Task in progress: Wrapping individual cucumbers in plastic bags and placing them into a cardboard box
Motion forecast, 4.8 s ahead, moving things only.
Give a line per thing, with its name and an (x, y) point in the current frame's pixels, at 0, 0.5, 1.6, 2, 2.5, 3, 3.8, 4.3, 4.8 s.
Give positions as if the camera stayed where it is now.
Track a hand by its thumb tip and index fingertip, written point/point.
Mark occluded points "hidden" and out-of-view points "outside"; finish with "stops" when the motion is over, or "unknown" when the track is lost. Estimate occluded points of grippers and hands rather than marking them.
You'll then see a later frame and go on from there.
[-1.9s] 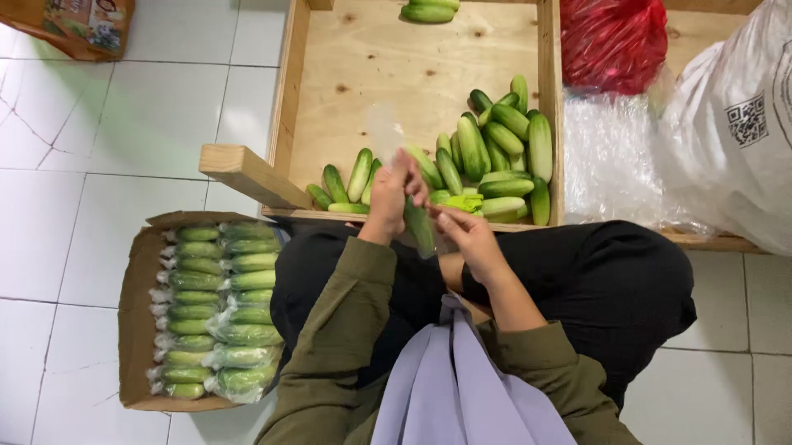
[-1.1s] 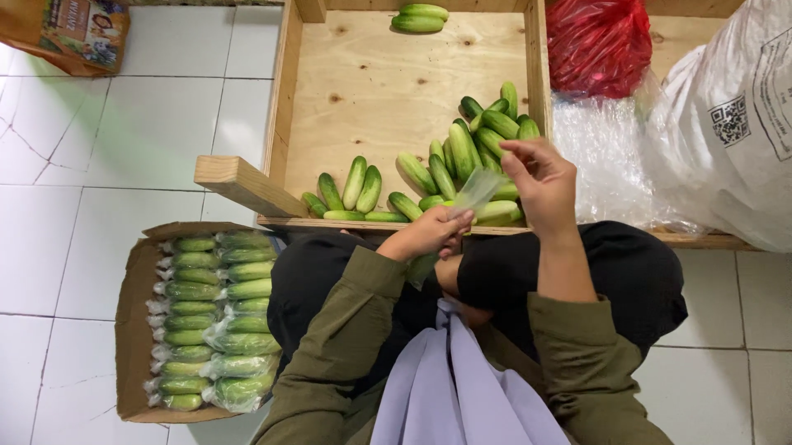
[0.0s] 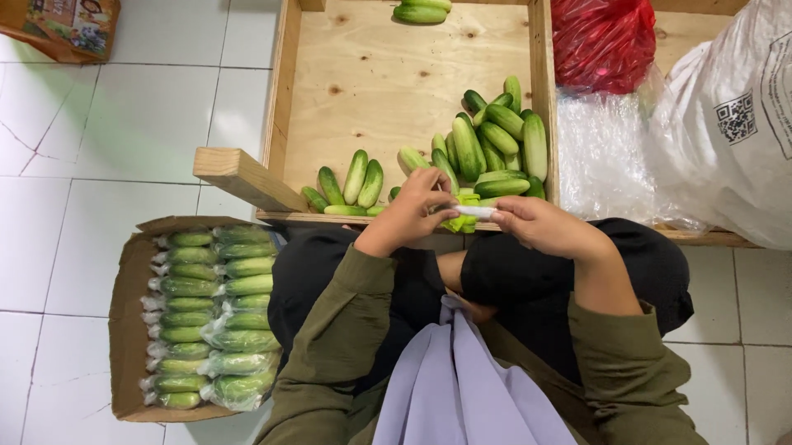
dark green cucumber in clear plastic bag: (433, 222) (451, 238) (448, 222) (447, 216) (454, 217) (466, 228) (469, 233) (460, 225) (455, 232)
left hand: (459, 217)/(450, 211) (449, 198)/(450, 193) (442, 183)/(437, 189) (450, 186)/(445, 187) (455, 192)/(452, 192) (469, 215)/(458, 206) (468, 219)/(463, 210) (457, 202)/(453, 193) (461, 202)/(459, 191)
right hand: (495, 214)/(499, 229) (480, 187)/(477, 173) (438, 211)/(441, 209) (437, 206)/(445, 205) (457, 196)/(460, 197) (466, 195)/(467, 205) (464, 205)/(461, 200) (462, 197)/(464, 202) (461, 197)/(462, 188)

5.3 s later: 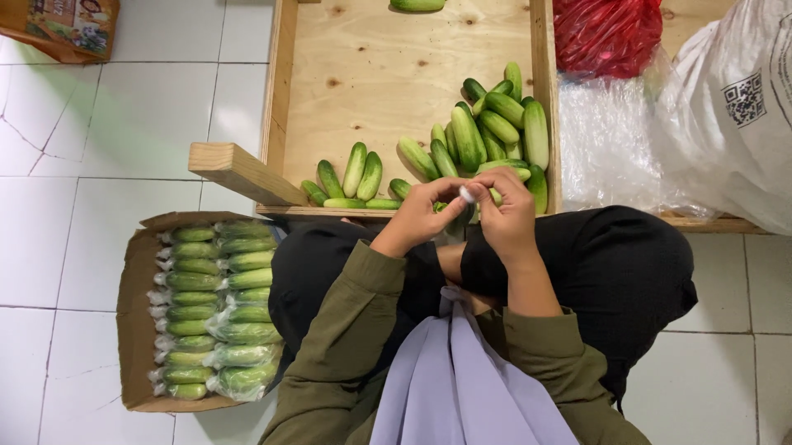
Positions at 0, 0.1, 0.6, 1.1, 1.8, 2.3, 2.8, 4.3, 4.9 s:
dark green cucumber in clear plastic bag: (454, 226) (455, 230) (421, 197) (386, 194) (213, 298) (265, 284) (267, 287) (257, 290) (257, 290)
lime green cloth: (439, 203) (439, 203) (439, 203) (439, 203) (439, 203) (439, 203) (439, 203) (459, 191) (456, 200)
pale green cucumber: (402, 190) (402, 190) (402, 190) (402, 190) (402, 190) (402, 190) (402, 190) (417, 199) (420, 201)
left hand: (465, 198)/(474, 183) (468, 199)/(474, 190) (401, 154)/(408, 166) (349, 163)/(356, 171) (189, 357)/(191, 356) (242, 317)/(219, 318) (246, 311)/(232, 291) (408, 174)/(411, 171) (416, 190)/(415, 187)
right hand: (470, 179)/(469, 185) (476, 177)/(474, 186) (452, 191)/(425, 202) (400, 222)/(399, 206) (219, 303)/(229, 298) (269, 282)/(275, 272) (278, 278)/(287, 272) (445, 219)/(451, 190) (451, 229)/(456, 211)

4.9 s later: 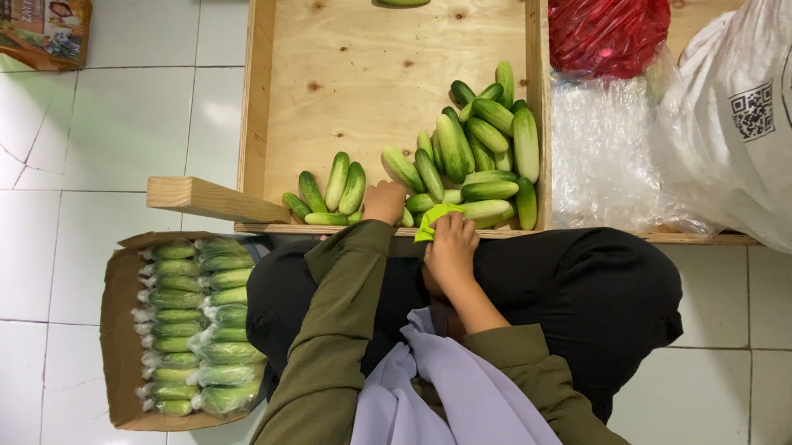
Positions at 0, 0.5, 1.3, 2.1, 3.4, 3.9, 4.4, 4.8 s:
lime green cloth: (436, 220) (434, 219) (427, 224) (447, 216) (445, 221) (456, 220) (455, 218) (442, 216)
pale green cucumber: (403, 215) (410, 187) (436, 210) (441, 238) (441, 243) (447, 240) (445, 234) (433, 235)
left hand: (397, 205)/(397, 201) (416, 197)/(403, 188) (425, 206)/(432, 220) (438, 230)/(442, 227) (436, 226)/(443, 203) (437, 219)/(448, 204) (440, 228)/(445, 204) (423, 210)/(429, 188)
right hand: (431, 248)/(436, 231) (448, 227)/(454, 201) (431, 219)/(453, 184) (443, 202)/(452, 193) (445, 203)/(455, 205) (472, 193)/(469, 204) (469, 195)/(464, 203) (447, 204)/(450, 206)

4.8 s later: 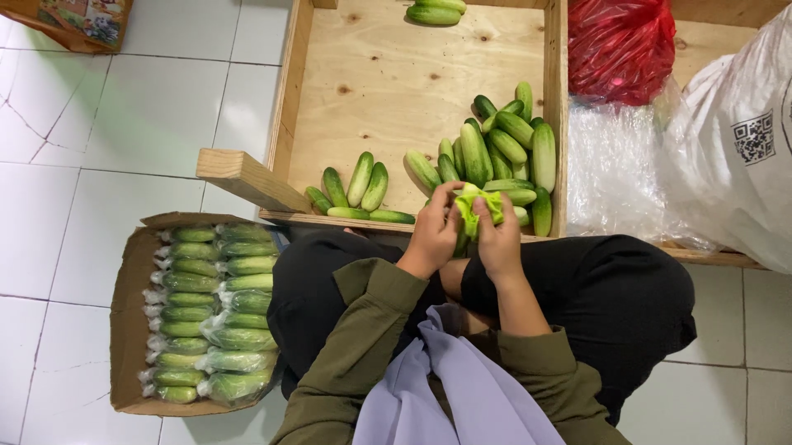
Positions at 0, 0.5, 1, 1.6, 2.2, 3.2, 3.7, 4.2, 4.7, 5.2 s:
lime green cloth: (478, 206) (428, 229) (465, 217) (461, 215) (477, 214) (469, 210) (469, 209) (442, 224) (457, 214) (488, 207)
pale green cucumber: (462, 229) (426, 202) (461, 207) (456, 210) (460, 233) (456, 229) (458, 228) (439, 217) (450, 227) (466, 229)
left hand: (457, 202)/(463, 182) (408, 182)/(415, 174) (457, 194)/(465, 193) (449, 193)/(457, 181) (468, 198)/(479, 196) (448, 192)/(469, 197) (447, 196)/(461, 194) (426, 189)/(429, 187) (446, 192)/(460, 200) (477, 214)/(476, 195)
right hand: (480, 198)/(479, 201) (423, 232)/(444, 203) (464, 208)/(466, 195) (455, 209)/(469, 193) (480, 203)/(489, 194) (462, 206)/(481, 183) (467, 202)/(469, 191) (451, 239)/(446, 197) (454, 210)/(478, 186) (489, 196)/(490, 197)

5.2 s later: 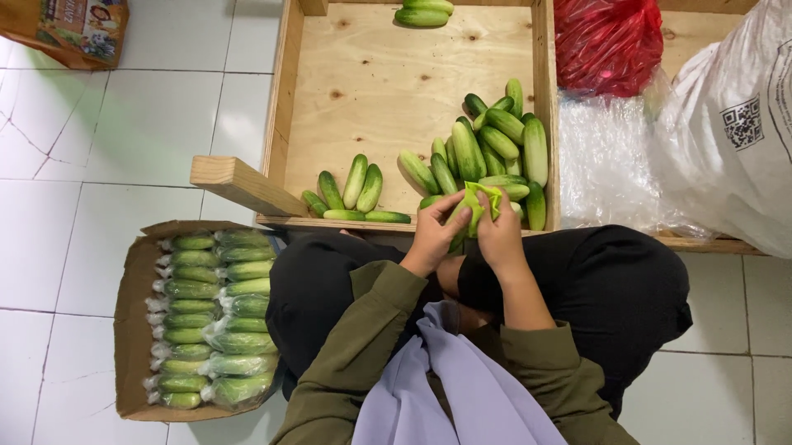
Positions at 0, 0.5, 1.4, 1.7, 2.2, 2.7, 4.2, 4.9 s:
lime green cloth: (480, 203) (472, 204) (478, 207) (496, 205) (435, 225) (483, 199) (472, 192) (472, 192)
pale green cucumber: (459, 225) (454, 218) (465, 236) (477, 237) (436, 206) (454, 226) (524, 283) (527, 278)
left hand: (469, 209)/(467, 191) (450, 193)/(459, 183) (461, 203)/(473, 200) (479, 212)/(481, 211) (419, 188)/(427, 188) (452, 197)/(451, 200) (604, 188)/(603, 174) (612, 164)/(610, 159)
right hand: (480, 192)/(482, 192) (468, 199)/(470, 186) (480, 192)/(485, 205) (504, 192)/(495, 202) (430, 216)/(447, 197) (491, 195)/(500, 190) (526, 280)/(524, 261) (527, 274)/(521, 254)

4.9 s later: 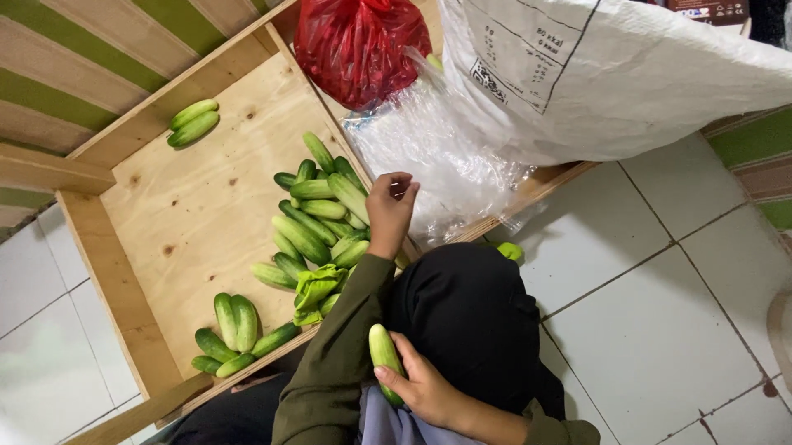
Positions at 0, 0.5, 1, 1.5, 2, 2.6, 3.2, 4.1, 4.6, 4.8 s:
pale green cucumber: (386, 363) (382, 345) (306, 365) (293, 361) (262, 381) (260, 399) (226, 431) (218, 431) (244, 393) (240, 392)
clear plastic bag: (423, 208) (324, 261) (284, 408) (237, 415) (219, 401) (218, 414) (228, 437) (224, 421) (211, 366) (199, 363)
left hand: (415, 183)/(411, 179) (302, 251)/(286, 231) (267, 384)/(243, 354) (209, 429)/(203, 379) (225, 393)/(211, 390) (241, 415)/(221, 402) (277, 428)/(253, 392) (269, 408)/(248, 381) (195, 383)/(191, 370) (177, 382)/(186, 370)
right hand: (377, 369)/(377, 334) (362, 362)/(375, 326) (281, 390)/(288, 358) (264, 378)/(274, 344) (269, 409)/(246, 357) (264, 406)/(266, 381) outside/(189, 434) outside/(200, 443) (287, 382)/(281, 357) (290, 374)/(289, 367)

